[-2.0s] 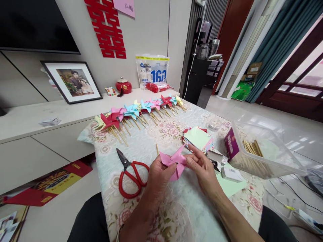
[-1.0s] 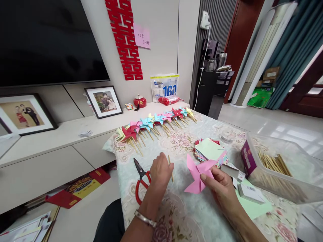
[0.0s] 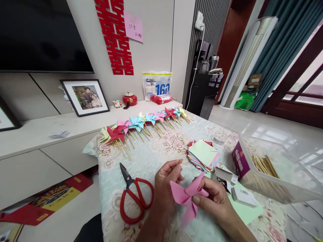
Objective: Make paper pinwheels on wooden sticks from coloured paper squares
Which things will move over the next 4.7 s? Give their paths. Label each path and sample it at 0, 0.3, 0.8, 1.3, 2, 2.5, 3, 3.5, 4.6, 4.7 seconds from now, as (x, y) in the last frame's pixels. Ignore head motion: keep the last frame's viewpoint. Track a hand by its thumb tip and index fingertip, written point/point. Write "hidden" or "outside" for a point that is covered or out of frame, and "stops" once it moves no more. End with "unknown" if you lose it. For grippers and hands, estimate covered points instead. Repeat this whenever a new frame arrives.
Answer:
pink paper pinwheel: (190, 196) (192, 184) (197, 178) (197, 177) (210, 184) (195, 190) (208, 193) stops
wooden stick: (180, 163) (185, 168) (183, 175) (182, 182) (182, 187) (191, 173) (201, 179) (201, 181) stops
left hand: (182, 164)/(181, 162) (187, 169)/(188, 168) (193, 172)/(193, 172) (201, 180)/(195, 175) (182, 164)/(186, 164) (192, 172)/(192, 172) (201, 178)/(200, 179) (203, 180)/(200, 182) (198, 182)/(200, 183) (198, 181)/(199, 183)
right hand: (193, 196)/(192, 198) (196, 187)/(194, 189) (201, 179)/(199, 181) (199, 179)/(196, 180) (212, 182)/(207, 180) (200, 188)/(197, 189) (208, 184)/(203, 187) stops

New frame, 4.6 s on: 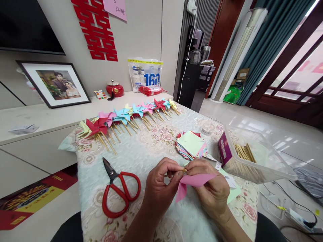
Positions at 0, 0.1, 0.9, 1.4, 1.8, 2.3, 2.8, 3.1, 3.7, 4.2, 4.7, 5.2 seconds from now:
pink paper pinwheel: (191, 182) (191, 182) (192, 185) (192, 183) (193, 185) (194, 186) (194, 187) (195, 186) (194, 184) (188, 178) (186, 173) (178, 164)
left hand: (182, 172)/(184, 173) (182, 171)/(183, 173) (183, 173)/(184, 178) (182, 174)/(185, 176) (183, 176)/(186, 178) (182, 177)/(188, 178) (181, 177)/(189, 178) (183, 178)/(190, 179) (181, 177)/(190, 179) (181, 178)/(188, 181) (186, 187)/(186, 182) (178, 179)/(176, 175)
right hand: (190, 174)/(186, 178) (190, 174)/(186, 178) (193, 176)/(186, 181) (193, 176)/(188, 181) (194, 177)/(189, 182) (194, 177)/(191, 180) (194, 177)/(191, 180) (195, 176)/(192, 179) (195, 177)/(197, 161) (191, 174)/(189, 153) (187, 173)/(183, 159) (193, 161)/(188, 152)

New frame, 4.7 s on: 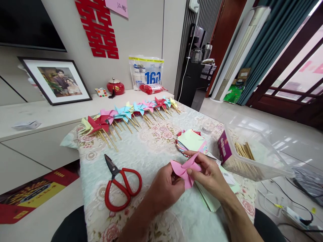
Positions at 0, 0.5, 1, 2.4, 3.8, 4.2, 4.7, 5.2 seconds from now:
pink paper pinwheel: (186, 169) (179, 160) (181, 162) (182, 157) (185, 163) (184, 163) (185, 163) (181, 158)
wooden stick: hidden hidden (170, 186) (173, 186) (175, 190) (175, 191) (175, 192) (173, 187)
left hand: (187, 182)/(186, 178) (179, 175)/(176, 171) (181, 178)/(176, 173) (184, 173)/(182, 164) (186, 180)/(185, 169) (186, 180)/(185, 170) (186, 180)/(185, 170) (184, 175)/(182, 165)
right hand: (187, 169)/(184, 155) (193, 158)/(189, 149) (192, 158)/(184, 156) (199, 154)/(194, 149) (190, 158)/(189, 158) (191, 159)/(188, 158) (192, 159)/(188, 159) (193, 157)/(190, 150)

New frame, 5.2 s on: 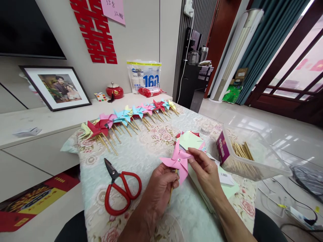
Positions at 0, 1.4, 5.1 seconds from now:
pink paper pinwheel: (179, 160) (180, 159) (114, 120)
wooden stick: (172, 190) (177, 191) (121, 132)
right hand: (191, 158)/(188, 151) (184, 165)/(184, 163) (126, 135)/(126, 137)

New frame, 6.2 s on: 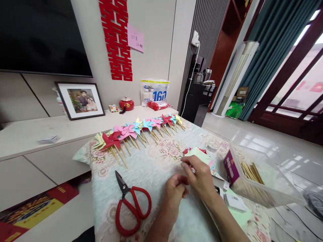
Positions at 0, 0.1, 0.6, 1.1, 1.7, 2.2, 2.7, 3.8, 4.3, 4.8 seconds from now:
light green paper square: (199, 155) (199, 155) (196, 156) (195, 156) (195, 156) (196, 153) (207, 152) (176, 170) (172, 182) (173, 186)
left hand: (188, 178)/(189, 179) (187, 184)/(187, 180) (188, 187)/(189, 182) (188, 187)/(190, 182) (188, 187)/(190, 182) (188, 186)/(190, 182) (189, 186)/(190, 183) (175, 170)/(174, 161) (163, 180)/(160, 166) (162, 184)/(166, 177)
right hand: (185, 163)/(180, 161) (196, 158)/(193, 158) (196, 169)/(197, 160) (199, 168)/(197, 162) (200, 167)/(197, 160) (203, 162)/(199, 159) (210, 155)/(207, 153) (188, 166)/(185, 157) (180, 179)/(177, 167) (182, 177)/(177, 174)

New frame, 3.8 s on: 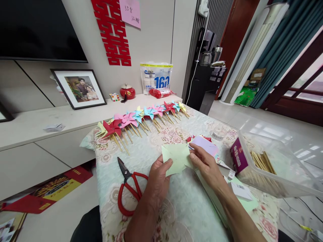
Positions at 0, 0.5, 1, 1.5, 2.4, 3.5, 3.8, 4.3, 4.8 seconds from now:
light green paper square: (177, 157) (173, 170) (174, 174) (173, 175) (171, 168) (173, 165) (173, 164) stops
left hand: (176, 158)/(176, 149) (165, 167)/(161, 154) (164, 171)/(167, 164) (162, 171)/(169, 166) (161, 167)/(167, 161) (168, 164)/(167, 161) (168, 166)/(167, 160) (168, 167)/(172, 165) (174, 170)/(177, 171)
right hand: (190, 154)/(188, 145) (182, 166)/(179, 155) (185, 165)/(179, 161) (182, 176)/(178, 173) (186, 175)/(176, 171) (182, 168)/(178, 161) (182, 165)/(179, 158) (184, 167)/(181, 165) (183, 166)/(181, 168)

